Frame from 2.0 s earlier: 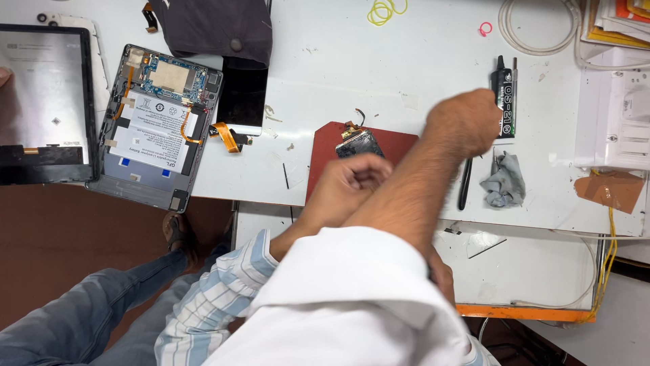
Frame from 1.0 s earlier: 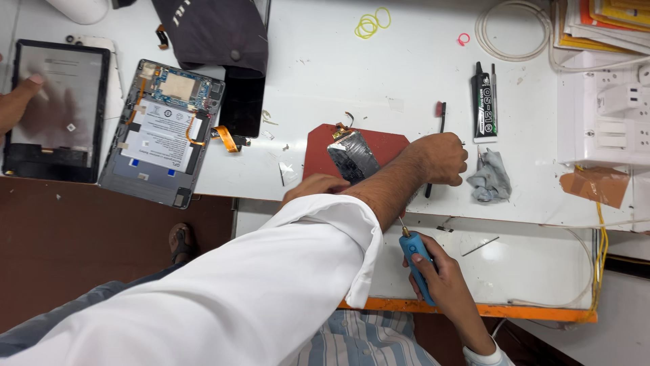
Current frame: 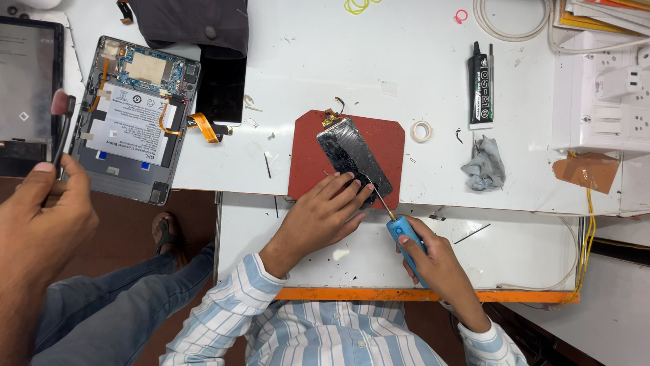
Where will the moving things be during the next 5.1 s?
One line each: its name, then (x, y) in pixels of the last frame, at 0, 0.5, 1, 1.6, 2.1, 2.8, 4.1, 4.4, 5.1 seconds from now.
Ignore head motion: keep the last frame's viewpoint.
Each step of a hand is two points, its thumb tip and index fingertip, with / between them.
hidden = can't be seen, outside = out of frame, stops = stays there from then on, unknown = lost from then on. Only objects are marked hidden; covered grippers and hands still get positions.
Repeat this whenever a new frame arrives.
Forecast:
blue rotary glue remover tool: (402, 235) (406, 235) (406, 238) (403, 241) (403, 242) (400, 251) (397, 263) (404, 261) (393, 264)
left hand: (368, 214)/(373, 185) (367, 212)/(372, 188) (366, 215)/(377, 190) (365, 222)/(378, 194) (365, 220)/(374, 195) (378, 211)/(377, 200) (176, 137)/(186, 149) (244, 165)/(240, 146) (345, 233)/(361, 209)
right hand: (399, 236)/(395, 225) (402, 238)/(397, 226) (402, 240)/(398, 226) (402, 245)/(397, 225) (403, 244)/(397, 226) (404, 257)/(389, 232) (396, 270)/(386, 247) (402, 267)/(396, 248) (391, 270)/(387, 253)

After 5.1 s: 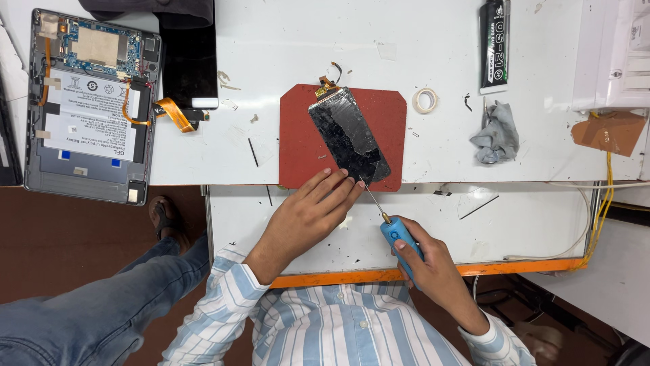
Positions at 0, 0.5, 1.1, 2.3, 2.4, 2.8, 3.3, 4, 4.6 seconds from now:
left hand: (345, 208)/(361, 183) (342, 208)/(362, 184) (352, 208)/(372, 182) (350, 209)/(376, 186) (351, 212)/(374, 186) (343, 207)/(366, 187) (342, 205)/(366, 187) (369, 199)/(369, 183) (369, 199)/(365, 199)
right hand: (394, 242)/(389, 224) (397, 240)/(393, 225) (397, 235)/(392, 219) (400, 240)/(391, 223) (400, 241)/(391, 223) (398, 241)/(391, 223) (401, 239)/(393, 219) (402, 241)/(389, 215) (396, 257)/(376, 225)

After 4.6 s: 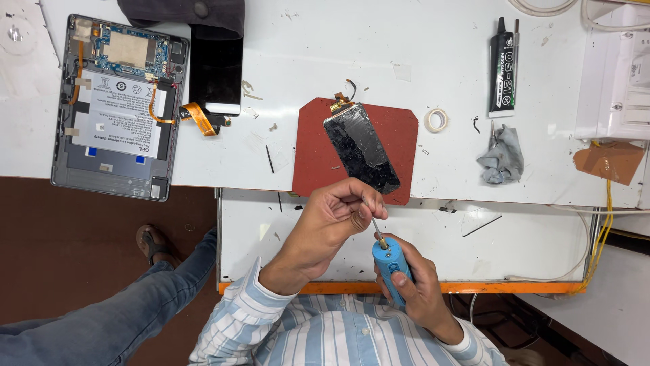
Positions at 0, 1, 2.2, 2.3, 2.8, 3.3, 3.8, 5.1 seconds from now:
blue rotary glue remover tool: (389, 258) (368, 273) (407, 251) (408, 249) (406, 249) (409, 247) (407, 241) (402, 237)
cracked phone screen with flex cable: (362, 150) (362, 150) (344, 169) stops
left hand: (375, 212)/(371, 212) (176, 159)/(185, 176) (376, 203)/(362, 152) (375, 206)/(370, 167) (361, 221)/(376, 194) (363, 223)/(383, 198) (365, 222)/(385, 194) (367, 223)/(385, 191)
right hand: (398, 272)/(379, 239) (370, 288)/(365, 253) (406, 257)/(400, 236) (406, 256)/(401, 235) (404, 254)/(400, 237) (407, 251)/(403, 234) (405, 246)/(399, 232) (403, 241)/(397, 226)

